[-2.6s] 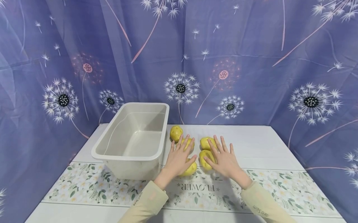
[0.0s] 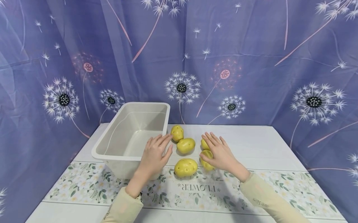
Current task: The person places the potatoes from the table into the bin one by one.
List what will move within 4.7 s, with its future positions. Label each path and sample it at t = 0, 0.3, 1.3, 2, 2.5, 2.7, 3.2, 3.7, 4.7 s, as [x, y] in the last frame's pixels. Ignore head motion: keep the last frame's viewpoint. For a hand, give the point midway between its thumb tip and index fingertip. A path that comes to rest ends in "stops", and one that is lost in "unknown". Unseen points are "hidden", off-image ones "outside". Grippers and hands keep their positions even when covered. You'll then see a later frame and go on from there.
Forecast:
left hand: [173, 141] [164, 140] [140, 142] [125, 140] [122, 135] [123, 133] [126, 134] unknown
right hand: [203, 144] [203, 144] [206, 147] [204, 152] [204, 154] [204, 155] [204, 156] [205, 156] [203, 161]

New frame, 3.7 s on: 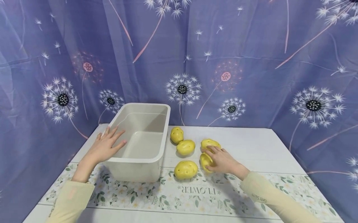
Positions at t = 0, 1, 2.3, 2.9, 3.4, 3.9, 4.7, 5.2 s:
yellow potato: [208, 162] [208, 162] [208, 162] [208, 162] [208, 161] [208, 157] [206, 151] [205, 144]
right hand: [205, 158] [203, 163] [203, 164] [204, 164] [204, 163] [205, 160] [204, 153] [203, 147]

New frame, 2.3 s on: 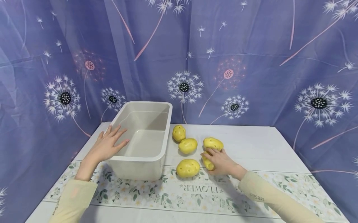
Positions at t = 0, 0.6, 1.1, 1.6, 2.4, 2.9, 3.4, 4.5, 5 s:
yellow potato: [210, 160] [210, 161] [210, 159] [210, 156] [209, 149] [208, 143] [205, 139] [198, 131] [194, 128]
right hand: [206, 163] [206, 163] [207, 161] [208, 158] [207, 152] [206, 146] [203, 142] [196, 135] [192, 132]

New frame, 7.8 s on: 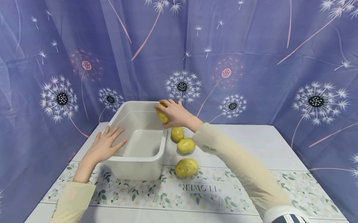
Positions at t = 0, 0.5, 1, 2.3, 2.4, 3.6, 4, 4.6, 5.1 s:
yellow potato: [163, 113] [159, 112] [155, 110] [154, 108] [153, 108] [128, 154] stops
right hand: [161, 116] [156, 114] [153, 112] [151, 110] [152, 110] [158, 108] [162, 109] [167, 109] [170, 110]

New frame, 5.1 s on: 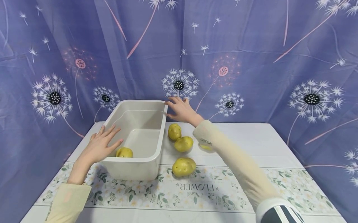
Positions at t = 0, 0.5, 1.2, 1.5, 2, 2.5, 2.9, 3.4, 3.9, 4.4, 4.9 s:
right hand: [167, 109] [169, 110] [173, 115] [173, 118] [175, 123] [177, 129] [180, 133] [182, 138] [184, 142] [186, 148] [185, 154]

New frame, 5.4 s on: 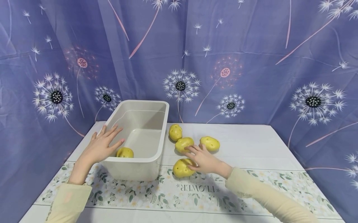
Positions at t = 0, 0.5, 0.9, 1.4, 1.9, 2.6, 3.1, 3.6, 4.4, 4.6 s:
yellow potato: [185, 168] [185, 168] [185, 168] [185, 168] [184, 168] [184, 169] [185, 169] [185, 166] [186, 160] [186, 156]
right hand: [186, 160] [184, 162] [183, 165] [182, 168] [182, 170] [183, 170] [183, 170] [185, 168] [185, 161] [186, 157]

